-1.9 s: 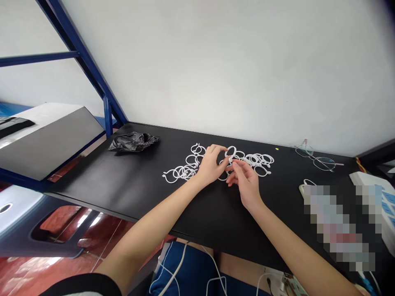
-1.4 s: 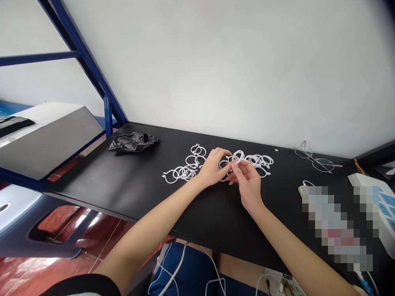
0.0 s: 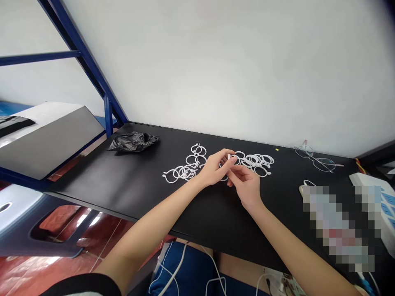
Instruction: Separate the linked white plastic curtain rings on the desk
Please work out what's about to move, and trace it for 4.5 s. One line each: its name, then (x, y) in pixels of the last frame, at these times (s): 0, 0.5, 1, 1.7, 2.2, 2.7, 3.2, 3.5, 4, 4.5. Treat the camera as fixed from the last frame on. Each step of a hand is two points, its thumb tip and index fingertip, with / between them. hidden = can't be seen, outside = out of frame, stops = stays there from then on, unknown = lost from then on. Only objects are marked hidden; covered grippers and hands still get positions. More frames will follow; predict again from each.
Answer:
left hand: (236, 158)/(237, 155) (235, 156)/(236, 157) (235, 155)/(234, 161) (236, 156)/(234, 161) (236, 157)/(234, 161) (236, 157)/(234, 161) (234, 155)/(233, 161) (229, 152)/(233, 160) (227, 153)/(230, 163) (232, 159)/(230, 167)
right hand: (226, 168)/(227, 169) (226, 167)/(227, 171) (226, 169)/(220, 179) (225, 169)/(220, 180) (224, 169)/(220, 180) (225, 169)/(221, 180) (225, 169)/(220, 179) (226, 169)/(221, 175) (230, 167)/(227, 171) (234, 163)/(233, 168)

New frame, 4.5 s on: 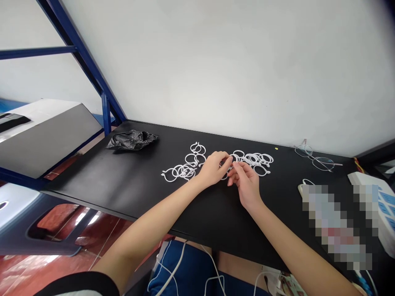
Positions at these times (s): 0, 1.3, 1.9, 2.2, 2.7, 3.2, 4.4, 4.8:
white plastic curtain ring: (200, 150) (200, 150) (200, 150) (201, 150) (201, 150) (207, 149) (224, 160) (223, 161)
left hand: (232, 158)/(230, 166) (228, 161)/(230, 164) (213, 156)/(208, 149) (213, 157)/(208, 150) (205, 155)/(209, 152) (210, 150)/(211, 146) (227, 158)/(229, 157) (226, 164)/(229, 157)
right hand: (234, 162)/(232, 167) (237, 161)/(240, 155) (238, 161)/(240, 155) (238, 161)/(239, 155) (238, 161)/(238, 155) (238, 161)/(238, 155) (236, 162)/(231, 161) (233, 164)/(230, 167)

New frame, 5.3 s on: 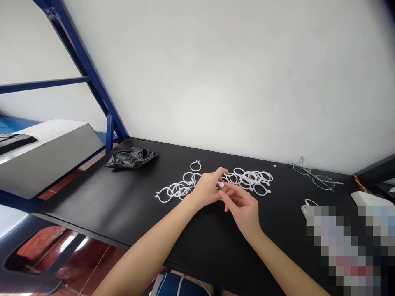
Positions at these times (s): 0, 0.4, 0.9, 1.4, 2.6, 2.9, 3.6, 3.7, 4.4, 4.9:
left hand: (225, 189)/(228, 176) (226, 194)/(234, 178) (228, 191)/(231, 188) (227, 182)/(223, 188) (225, 170)/(230, 174) (230, 175)/(228, 187) (222, 175)/(229, 181) (222, 177)/(230, 179) (211, 179)/(227, 184) (210, 171)/(228, 186)
right hand: (223, 192)/(223, 184) (224, 192)/(223, 187) (227, 191)/(229, 193) (227, 192)/(225, 188) (230, 191)/(233, 190) (227, 196)/(228, 192) (229, 198)/(231, 195) (229, 198)/(231, 195) (227, 201)/(227, 198) (227, 203)/(228, 199)

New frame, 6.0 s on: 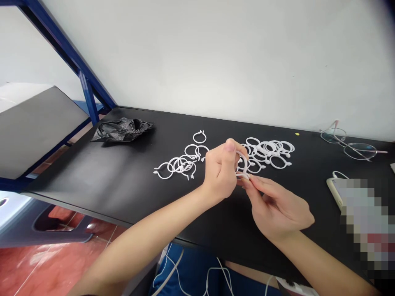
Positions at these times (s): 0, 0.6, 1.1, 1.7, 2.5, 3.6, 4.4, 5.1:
white plastic curtain ring: (199, 136) (199, 136) (199, 136) (199, 136) (200, 137) (219, 136) (215, 141) (231, 142)
left hand: (229, 141)/(249, 163) (229, 140)/(245, 165) (228, 140)/(246, 166) (244, 142)/(249, 161) (216, 140)/(206, 132) (223, 141)/(223, 141) (223, 139)/(222, 140) (234, 135)/(234, 144)
right hand: (243, 182)/(245, 179) (244, 183)/(242, 178) (242, 183)/(241, 179) (242, 171)/(243, 166) (249, 156)/(258, 143) (256, 156)/(261, 142) (257, 157)/(258, 143) (255, 158)/(255, 147)

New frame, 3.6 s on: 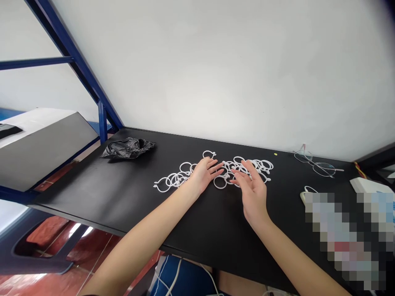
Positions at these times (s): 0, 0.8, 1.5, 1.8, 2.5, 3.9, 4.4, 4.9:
white plastic curtain ring: (209, 155) (206, 159) (217, 160) (227, 164) (235, 168) (225, 183) (223, 182) (222, 176)
left hand: (213, 159)/(212, 159) (212, 158)/(212, 158) (220, 155)/(221, 162) (231, 160)/(231, 165) (234, 159)/(232, 171) (223, 172)/(234, 184) (231, 183)/(234, 178) (229, 172)/(234, 173)
right hand: (236, 172)/(241, 160) (237, 172)/(239, 162) (235, 173)/(235, 165) (229, 175)/(229, 169) (227, 177)/(221, 185) (226, 193)/(229, 208) (226, 192)/(227, 205) (227, 188)/(225, 200)

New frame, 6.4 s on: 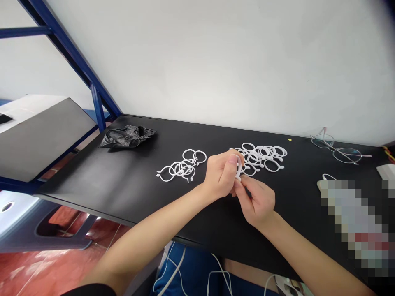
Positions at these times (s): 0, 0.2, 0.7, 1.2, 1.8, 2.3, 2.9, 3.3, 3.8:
white plastic curtain ring: (238, 169) (238, 168) (238, 165) (234, 155) (240, 155) hidden hidden hidden hidden
left hand: (235, 154)/(242, 169) (234, 153)/(242, 169) (232, 153)/(245, 164) (237, 146)/(242, 147) (232, 149)/(232, 145) (232, 149)/(232, 145) (231, 147)/(231, 143) (212, 137)/(214, 131) (200, 173)/(198, 153)
right hand: (237, 181)/(234, 194) (237, 182)/(234, 194) (236, 178)/(235, 188) (241, 162)/(237, 164) (251, 156)/(255, 158) (254, 163)/(268, 172) (256, 159)/(271, 173) (260, 156)/(272, 174) (260, 157)/(270, 174)

